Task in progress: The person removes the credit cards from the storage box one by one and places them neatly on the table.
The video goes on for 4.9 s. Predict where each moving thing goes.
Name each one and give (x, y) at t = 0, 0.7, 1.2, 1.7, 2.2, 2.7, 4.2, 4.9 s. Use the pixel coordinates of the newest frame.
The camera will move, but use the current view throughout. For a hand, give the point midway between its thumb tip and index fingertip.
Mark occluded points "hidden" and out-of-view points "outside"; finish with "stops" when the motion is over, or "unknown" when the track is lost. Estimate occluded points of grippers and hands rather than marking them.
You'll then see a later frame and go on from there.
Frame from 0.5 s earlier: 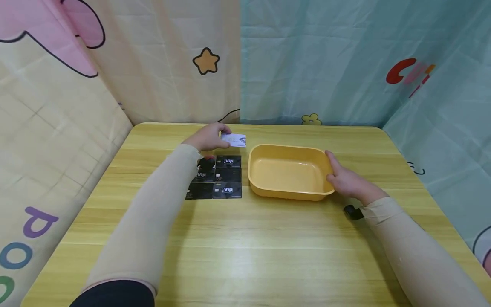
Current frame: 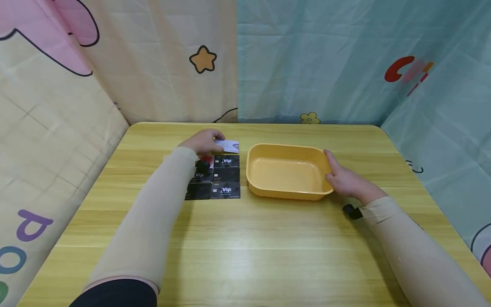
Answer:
left hand: (222, 146) (223, 148) (223, 149) (223, 149) (224, 148) (223, 148) (223, 145) (224, 132)

